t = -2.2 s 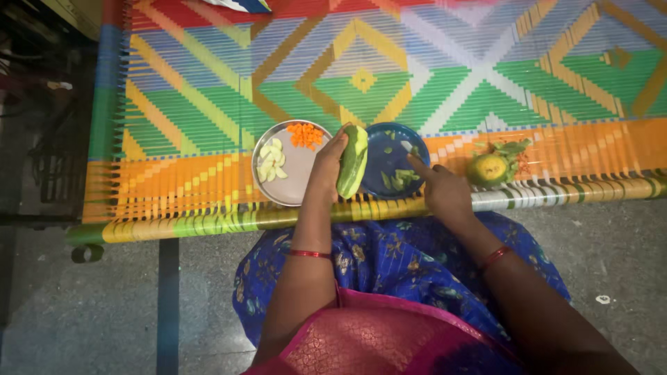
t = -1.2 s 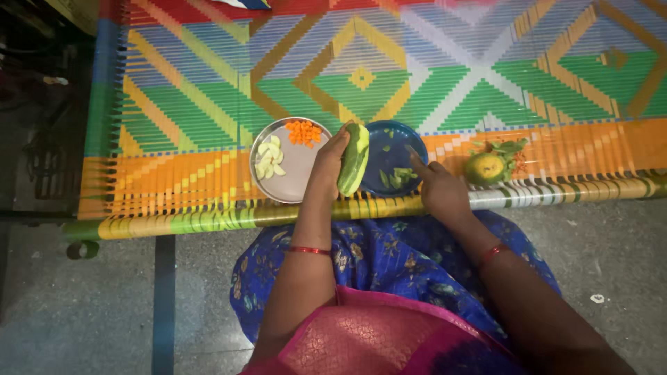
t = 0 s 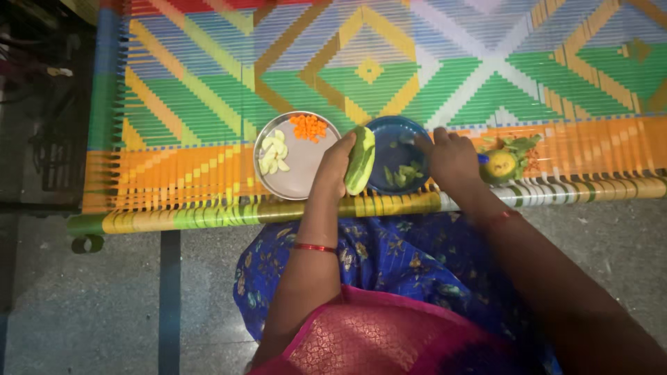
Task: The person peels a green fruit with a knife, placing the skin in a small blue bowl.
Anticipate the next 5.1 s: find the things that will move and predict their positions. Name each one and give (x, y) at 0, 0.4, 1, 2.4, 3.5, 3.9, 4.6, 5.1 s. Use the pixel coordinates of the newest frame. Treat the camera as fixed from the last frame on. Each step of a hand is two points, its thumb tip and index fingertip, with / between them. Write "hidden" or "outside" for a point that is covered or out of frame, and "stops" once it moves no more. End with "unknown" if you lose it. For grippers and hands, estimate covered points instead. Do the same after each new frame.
green cucumber: (361, 160) (361, 161) (367, 158) (383, 164) (383, 159) (393, 171) stops
small blue-handled knife: (425, 146) (419, 157) (424, 157) (412, 157) (406, 156) (412, 138) stops
left hand: (352, 135)/(363, 132) (352, 135)/(364, 133) (357, 131)/(373, 125) (377, 135)/(391, 130) (375, 131)/(386, 131) (385, 140)/(405, 145) (379, 136)/(397, 143) (385, 140)/(403, 146)
right hand: (431, 152)/(419, 139) (425, 166)/(412, 154) (426, 164)/(425, 156) (414, 161)/(411, 171) (413, 163)/(414, 165) (415, 146)/(411, 151) (420, 146)/(417, 155) (420, 144)/(424, 151)

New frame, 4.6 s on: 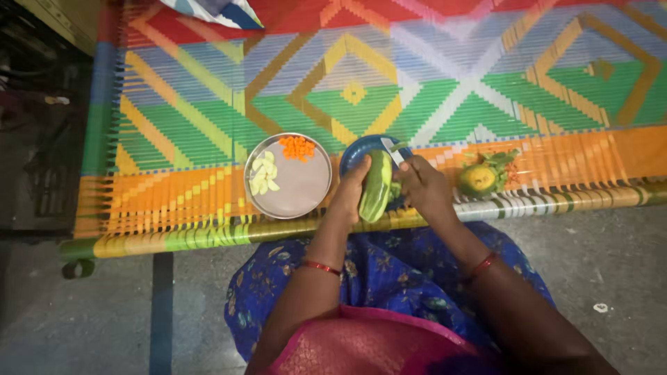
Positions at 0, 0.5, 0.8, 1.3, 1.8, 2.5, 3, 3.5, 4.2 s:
small blue-handled knife: (397, 158) (399, 157) (398, 157) (398, 162) (392, 165) (394, 158) (390, 172) (392, 164) (381, 198)
right hand: (403, 164)/(401, 173) (403, 162)/(408, 168) (404, 161)/(409, 168) (405, 167)/(410, 174) (397, 170)/(400, 176) (401, 162)/(407, 167) (395, 175)/(401, 181) (400, 169)/(404, 174) (389, 200)/(395, 203)

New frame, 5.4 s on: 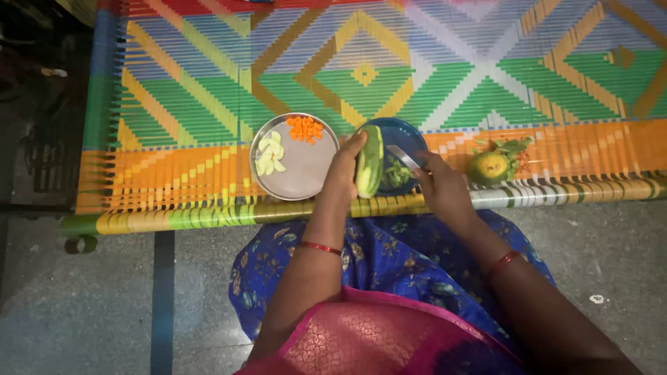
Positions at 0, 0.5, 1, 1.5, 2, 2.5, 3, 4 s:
left hand: (363, 133)/(373, 135) (373, 139)/(374, 133) (369, 138)/(377, 135) (368, 139)/(381, 147) stops
right hand: (416, 171)/(419, 155) (413, 178)/(416, 171) (410, 176)/(411, 171) (416, 175)/(418, 172) (421, 174)/(424, 174) (424, 175)/(426, 174) stops

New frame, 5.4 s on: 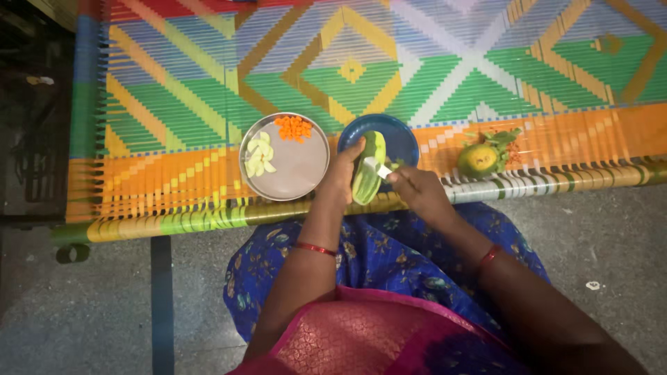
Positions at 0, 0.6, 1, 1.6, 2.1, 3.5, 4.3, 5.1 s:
green cucumber: (369, 167) (371, 163) (372, 164) (369, 161) (372, 162) (359, 161) (357, 158) (367, 166)
small blue-handled knife: (385, 172) (391, 159) (388, 160) (389, 164) (389, 163) (410, 163) stops
left hand: (359, 140)/(372, 144) (358, 131)/(375, 137) (360, 133)/(377, 139) (355, 130)/(373, 134) (358, 133)/(377, 136) (343, 134)/(354, 134) (342, 129)/(354, 133) (360, 136)/(370, 143)
right hand: (391, 177)/(398, 186) (398, 162)/(403, 170) (395, 166)/(399, 170) (399, 172)/(405, 180) (395, 170)/(402, 178) (425, 186)/(401, 158) (420, 192)/(402, 163) (417, 193)/(404, 154)

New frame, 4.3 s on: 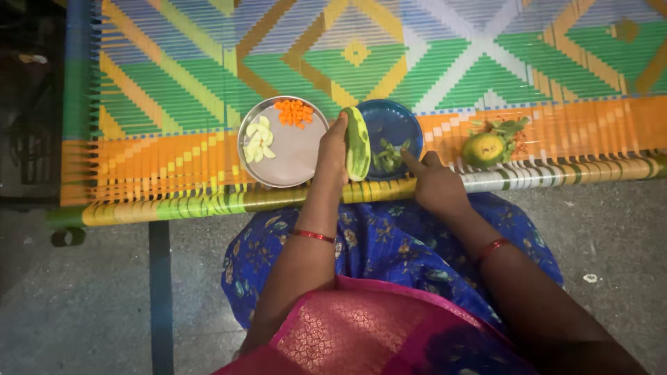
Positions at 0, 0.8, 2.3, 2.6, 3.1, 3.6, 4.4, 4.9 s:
green cucumber: (357, 144) (368, 152) (367, 152) (367, 151) (367, 152) (367, 152) (377, 157) (370, 148)
small blue-handled knife: (407, 154) (407, 149) (408, 151) (395, 156) (398, 156) (392, 160) (394, 150) (375, 174)
left hand: (343, 113)/(355, 119) (361, 122)/(371, 129) (355, 121)/(369, 127) (355, 122)/(369, 129) (357, 122)/(371, 131) (358, 121)/(372, 128) (373, 124)/(383, 135) (357, 117)/(375, 127)
right hand: (422, 180)/(404, 150) (418, 181)/(406, 140) (414, 174)/(410, 144) (409, 180)/(402, 150) (406, 174)/(403, 144) (399, 172)/(399, 158) (401, 158)/(400, 160) (388, 180)/(391, 184)

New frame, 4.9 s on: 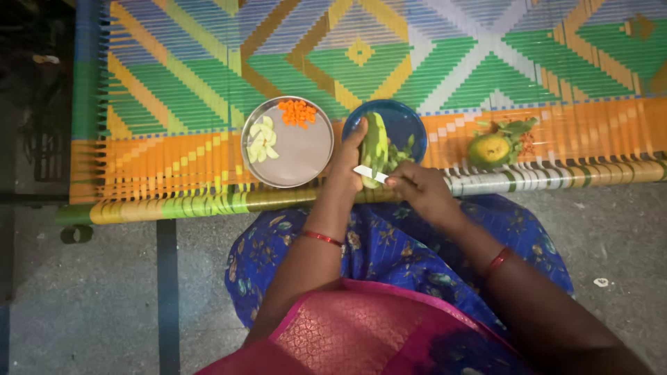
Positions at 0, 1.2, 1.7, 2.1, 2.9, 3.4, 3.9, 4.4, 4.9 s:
small blue-handled knife: (379, 177) (381, 183) (405, 153) (395, 152) (411, 148) (389, 156) (413, 142) (415, 139) (400, 150)
left hand: (362, 119)/(380, 129) (353, 123)/(370, 129) (359, 124)/(377, 128) (372, 124)/(392, 140) (354, 115)/(368, 118) (361, 119)/(382, 127) (373, 123)/(395, 137) (354, 119)/(371, 124) (357, 120)/(375, 123)
right hand: (392, 183)/(395, 186) (390, 186)/(396, 190) (411, 160)/(412, 157) (399, 167)/(398, 144) (415, 162)/(420, 149) (398, 162)/(404, 180) (401, 156)/(401, 153) (412, 157)/(419, 146) (406, 159)/(402, 171)

